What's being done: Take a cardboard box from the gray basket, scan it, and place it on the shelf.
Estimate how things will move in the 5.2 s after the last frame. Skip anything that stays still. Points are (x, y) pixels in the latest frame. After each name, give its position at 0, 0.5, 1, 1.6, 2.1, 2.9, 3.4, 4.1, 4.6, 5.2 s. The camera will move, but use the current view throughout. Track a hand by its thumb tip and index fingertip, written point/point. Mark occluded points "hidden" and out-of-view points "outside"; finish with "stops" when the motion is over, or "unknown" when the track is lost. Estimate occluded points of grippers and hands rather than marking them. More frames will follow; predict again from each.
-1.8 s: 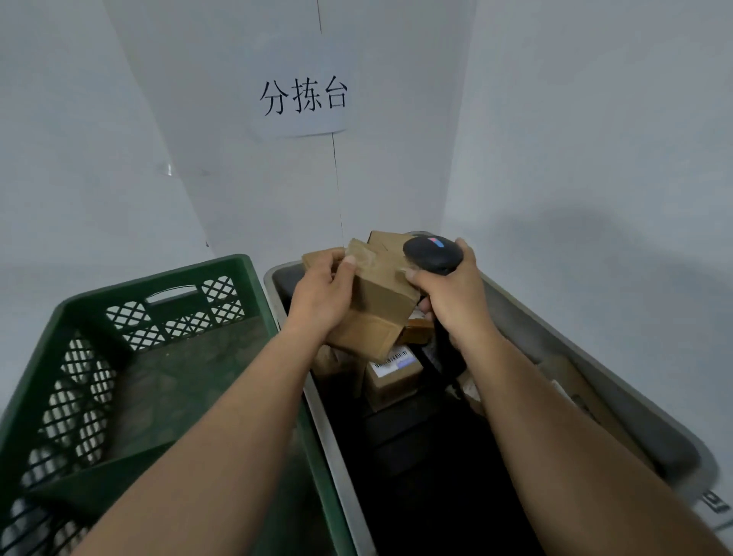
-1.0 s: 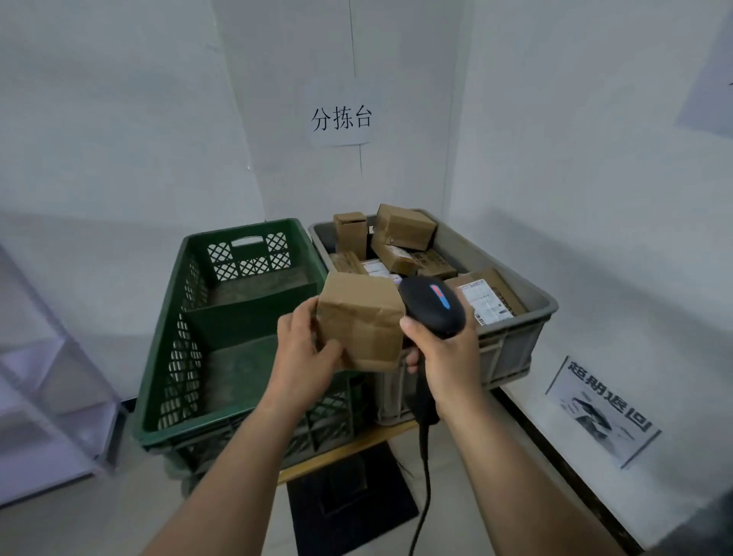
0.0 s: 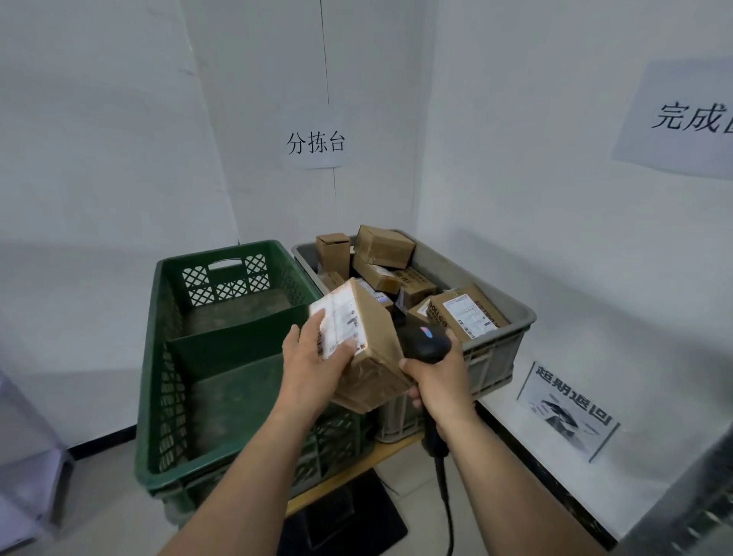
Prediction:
black barcode scanner: (424, 346) (438, 316) (429, 324) (435, 345) (439, 355) (506, 314) (595, 373) outside hidden hidden
narrow taped cardboard box: (361, 344) (378, 323) (371, 325) (354, 314) (361, 321) (430, 296) (509, 345) outside hidden hidden
left hand: (355, 339)/(323, 307) (373, 345)/(352, 297) (385, 359)/(345, 310) (338, 335)/(341, 289) (341, 337)/(351, 292) (433, 317)/(419, 293) (518, 389)/(499, 338) outside unknown
right hand: (396, 358)/(435, 322) (414, 328)/(445, 293) (403, 331)/(434, 304) (410, 372)/(437, 295) (413, 386)/(442, 303) (470, 324)/(515, 285) (557, 388)/(614, 340) outside unknown

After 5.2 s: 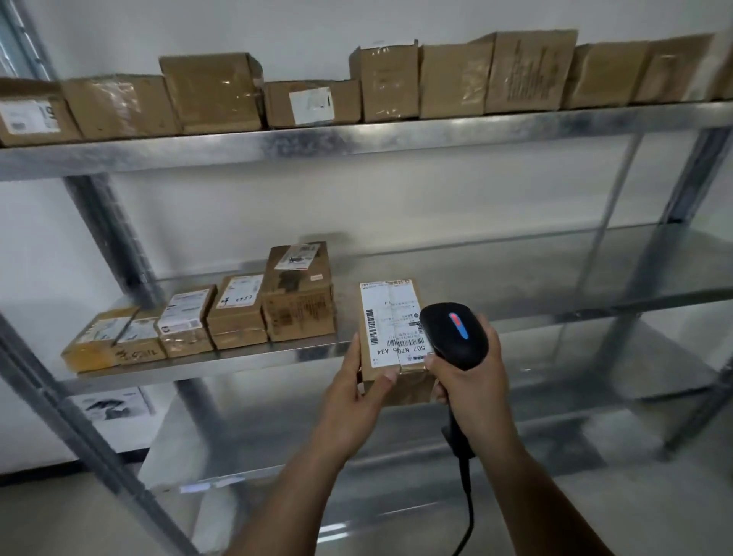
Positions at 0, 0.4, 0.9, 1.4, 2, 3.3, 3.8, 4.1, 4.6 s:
black barcode scanner: (455, 342) (441, 316) (409, 287) (383, 274) (383, 277) outside outside outside outside
narrow taped cardboard box: (393, 337) (395, 315) (375, 293) (351, 285) (351, 276) hidden hidden hidden hidden
left hand: (394, 366)/(372, 322) (392, 332)/(373, 297) (372, 299)/(365, 284) (324, 271)/(323, 266) (323, 286)/(313, 275) outside outside outside outside
right hand: (425, 361)/(461, 314) (421, 331)/(449, 295) (392, 299)/(412, 277) (367, 285)/(389, 266) (365, 292)/(394, 256) outside outside outside outside

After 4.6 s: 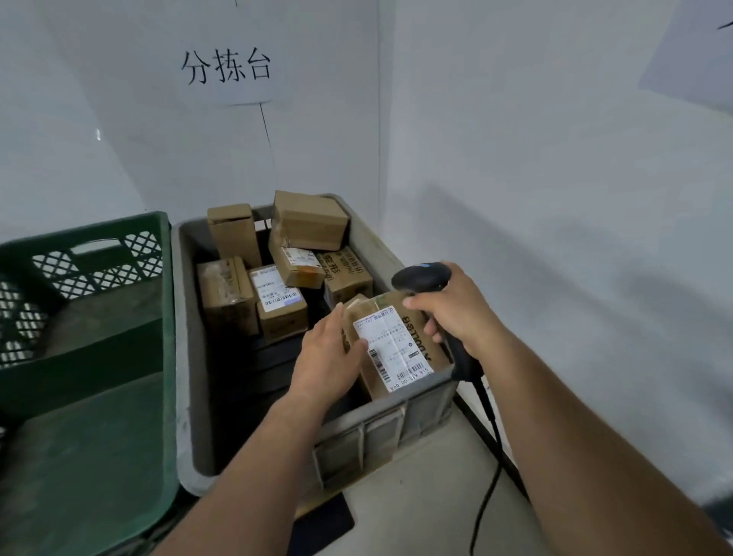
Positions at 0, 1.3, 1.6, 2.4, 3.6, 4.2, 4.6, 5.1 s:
black barcode scanner: (425, 282) (407, 276) (399, 287) outside hidden hidden hidden hidden
flat cardboard box with black lettering: (396, 344) (345, 296) (331, 299) (171, 398) outside outside outside outside
left hand: (364, 337)/(339, 297) (327, 315)/(295, 279) (333, 371)/(255, 271) (149, 519)/(67, 335) outside outside outside outside
right hand: (406, 300)/(418, 273) (385, 296)/(405, 252) (372, 312)/(402, 256) outside unknown

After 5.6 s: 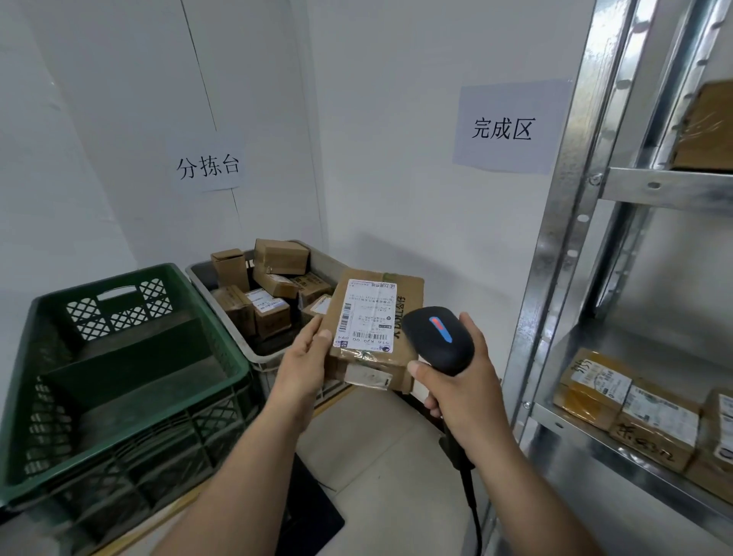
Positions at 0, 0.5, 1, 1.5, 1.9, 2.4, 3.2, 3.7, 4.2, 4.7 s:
black barcode scanner: (439, 345) (479, 388) outside hidden hidden hidden hidden hidden hidden hidden
flat cardboard box with black lettering: (373, 328) (399, 374) (536, 518) outside hidden hidden hidden outside stops
left hand: (329, 329)/(321, 310) (401, 422)/(370, 364) outside/(486, 521) outside unknown
right hand: (409, 366)/(454, 306) (445, 410)/(494, 346) outside/(703, 508) unknown

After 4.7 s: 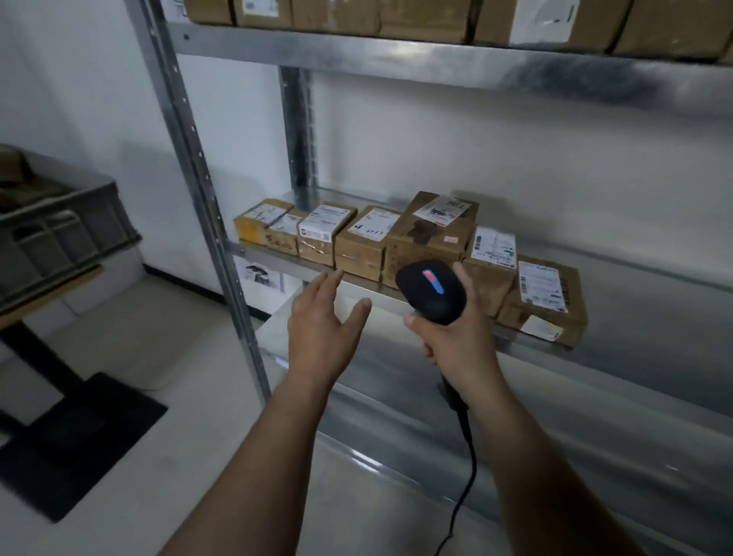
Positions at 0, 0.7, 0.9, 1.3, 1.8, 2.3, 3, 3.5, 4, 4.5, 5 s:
black barcode scanner: (432, 297) (61, 243) (12, 230) outside (34, 138) (21, 148) (44, 184) outside outside outside outside
small plain cardboard box with white label: (41, 207) (41, 207) (41, 207) (41, 207) (41, 207) (41, 207) (31, 198) outside outside outside outside
left hand: (365, 294)/(338, 264) outside outside outside outside outside (37, 206)/(16, 214) outside outside outside outside
right hand: (403, 314)/(454, 258) (32, 265)/(78, 204) outside/(28, 191) outside/(1, 147) (15, 150)/(42, 118) (10, 159)/(27, 132) (36, 192)/(44, 185) outside outside outside outside

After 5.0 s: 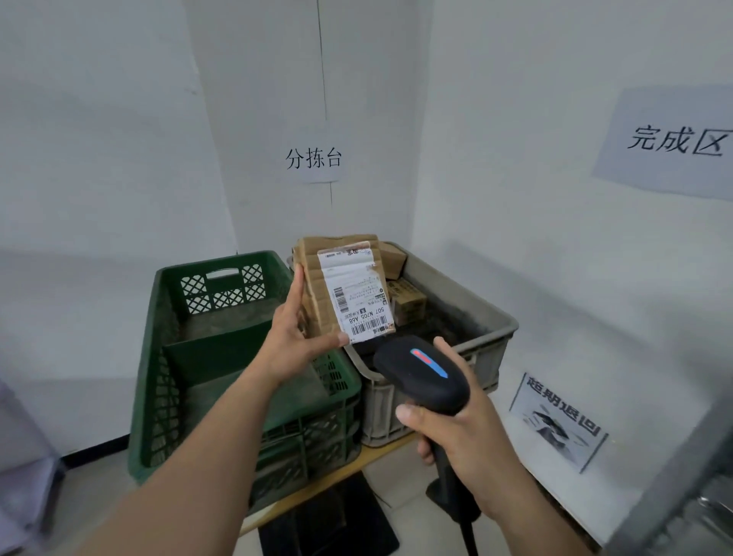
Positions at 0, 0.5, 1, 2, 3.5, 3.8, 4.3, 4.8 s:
black barcode scanner: (424, 382) (455, 394) (464, 391) (630, 413) hidden hidden hidden hidden
small plain cardboard box with white label: (346, 289) (369, 292) (370, 292) (562, 401) hidden hidden hidden hidden
left hand: (350, 341)/(302, 258) (369, 341)/(322, 253) (365, 342)/(324, 255) (554, 437)/(514, 383) unknown
right hand: (398, 412)/(433, 332) (425, 426)/(457, 341) (431, 421)/(467, 337) (594, 436)/(646, 373) unknown

